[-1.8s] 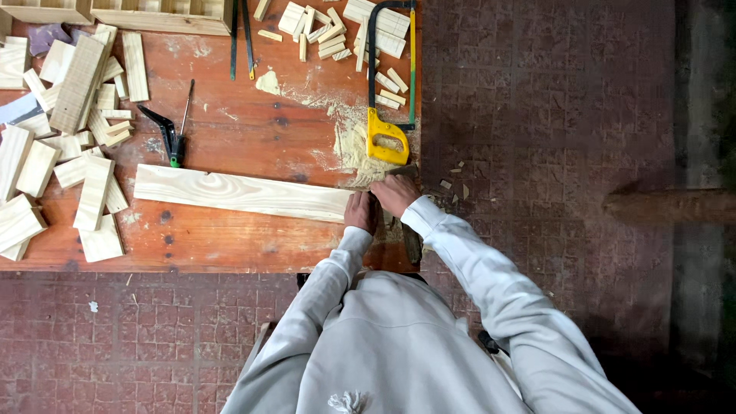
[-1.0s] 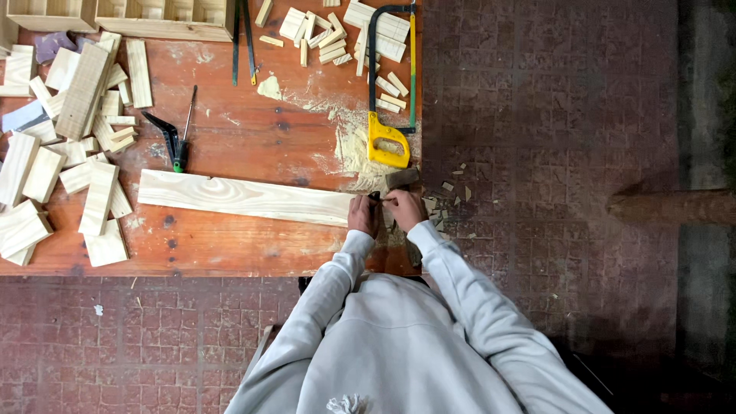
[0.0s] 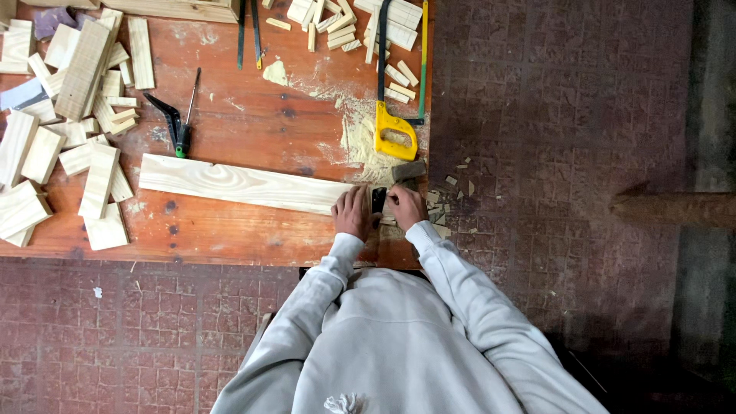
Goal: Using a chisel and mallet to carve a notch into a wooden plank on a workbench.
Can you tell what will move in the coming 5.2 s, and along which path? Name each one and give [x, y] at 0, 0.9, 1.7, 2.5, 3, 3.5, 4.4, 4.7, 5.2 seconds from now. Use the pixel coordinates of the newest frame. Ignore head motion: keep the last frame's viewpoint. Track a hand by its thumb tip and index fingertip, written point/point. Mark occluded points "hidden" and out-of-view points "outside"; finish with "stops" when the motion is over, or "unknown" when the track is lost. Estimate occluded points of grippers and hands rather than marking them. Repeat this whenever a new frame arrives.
left hand: [380, 216]/[365, 186] [379, 212]/[374, 185] [380, 211]/[374, 187] [381, 199]/[375, 186] [382, 197]/[375, 185] [381, 198]/[377, 184] [386, 200]/[377, 200] stops
right hand: [388, 197]/[391, 198] [390, 194]/[392, 196] [387, 194]/[388, 194] [385, 192]/[387, 195] [382, 194]/[384, 195] [382, 194]/[384, 194] [385, 193]/[385, 195] [383, 194]/[383, 193] [401, 205]/[415, 195]

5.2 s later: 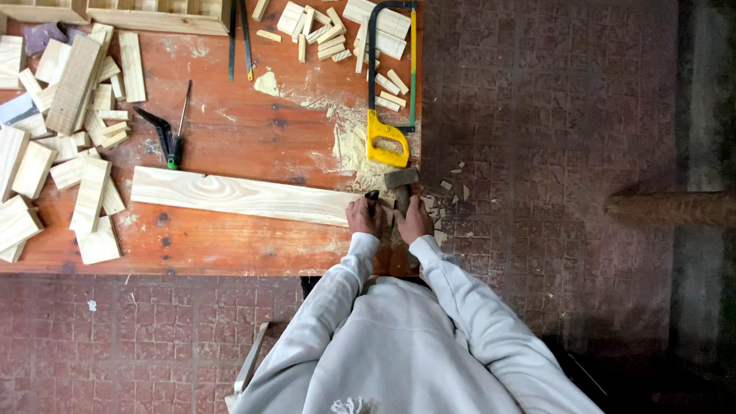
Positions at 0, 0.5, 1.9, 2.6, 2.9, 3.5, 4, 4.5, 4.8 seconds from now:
short-handled sledge hammer: [404, 198] [402, 225] [408, 213] [405, 213] [411, 212] [402, 200] [401, 193] stops
left hand: [377, 206]/[371, 207] [377, 203]/[372, 206] [378, 205]/[373, 205] [380, 207]/[373, 204] [378, 201]/[373, 201] [373, 209]/[364, 209] [375, 214]/[358, 212] [373, 213]/[367, 190] [373, 213]/[367, 192]
right hand: [395, 210]/[409, 200] [399, 225]/[397, 235] [405, 212]/[406, 219] [402, 216]/[403, 222] [411, 214]/[407, 217] [399, 213]/[410, 199] [376, 197]/[384, 199] stops

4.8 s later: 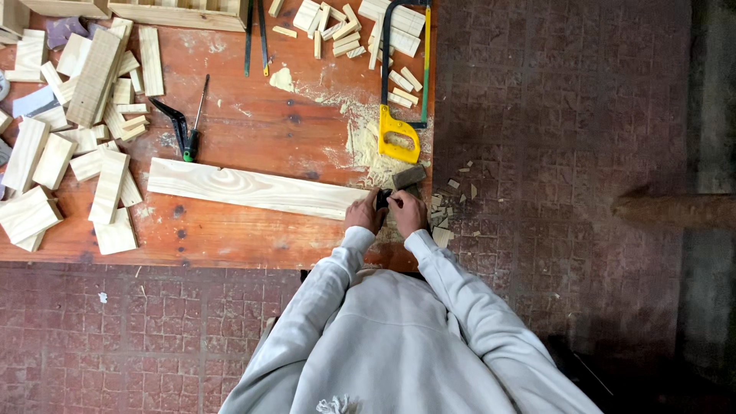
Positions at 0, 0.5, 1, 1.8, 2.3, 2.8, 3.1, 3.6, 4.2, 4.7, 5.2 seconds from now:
black metal angle bracket: [382, 200] [381, 199] [382, 199] [382, 199] [381, 199] [381, 200] [382, 199] [381, 200] [378, 199] [333, 204] [262, 215]
left hand: [384, 210]/[378, 189] [384, 208]/[378, 191] [385, 208]/[378, 190] [385, 209]/[378, 190] [385, 209]/[378, 192] [385, 208]/[378, 191] [385, 208]/[378, 191] [384, 208]/[378, 190] [382, 207]/[375, 188] [337, 209]/[332, 200] [265, 209]/[269, 203]
right hand: [388, 198]/[391, 198] [388, 196]/[388, 199] [412, 201]/[413, 198] [389, 197]/[391, 195] [389, 196]/[389, 195] [389, 196]/[390, 196] [390, 198]/[391, 197] [387, 197]/[389, 198] [394, 194]/[395, 193] [362, 187]/[364, 180] [289, 204]/[292, 179]

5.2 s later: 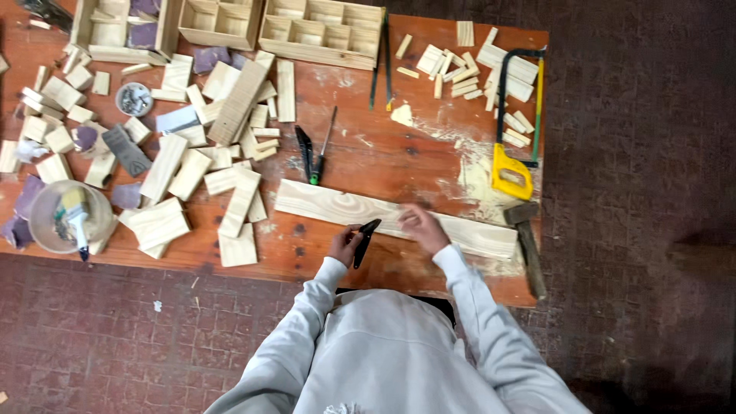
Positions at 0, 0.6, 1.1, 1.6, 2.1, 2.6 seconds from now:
short-handled sledge hammer: [527, 239] [527, 239] [527, 239] [527, 239] [513, 226] [473, 202]
black metal angle bracket: [365, 238] [336, 231] [358, 225] [366, 172] [372, 172] [372, 172]
long pale wooden plank: [393, 220] [365, 216] [369, 216] [365, 224] [375, 220] [372, 225]
left hand: [361, 232]/[363, 227] [317, 220]/[320, 198] [299, 224]/[298, 186] [295, 239]/[294, 201] [389, 234]/[386, 208] [396, 251]/[395, 208]
right hand: [397, 228]/[399, 205] [348, 222]/[355, 230] [367, 215]/[376, 222] [382, 185]/[390, 179] [505, 246]/[527, 240] [472, 232]/[485, 222]

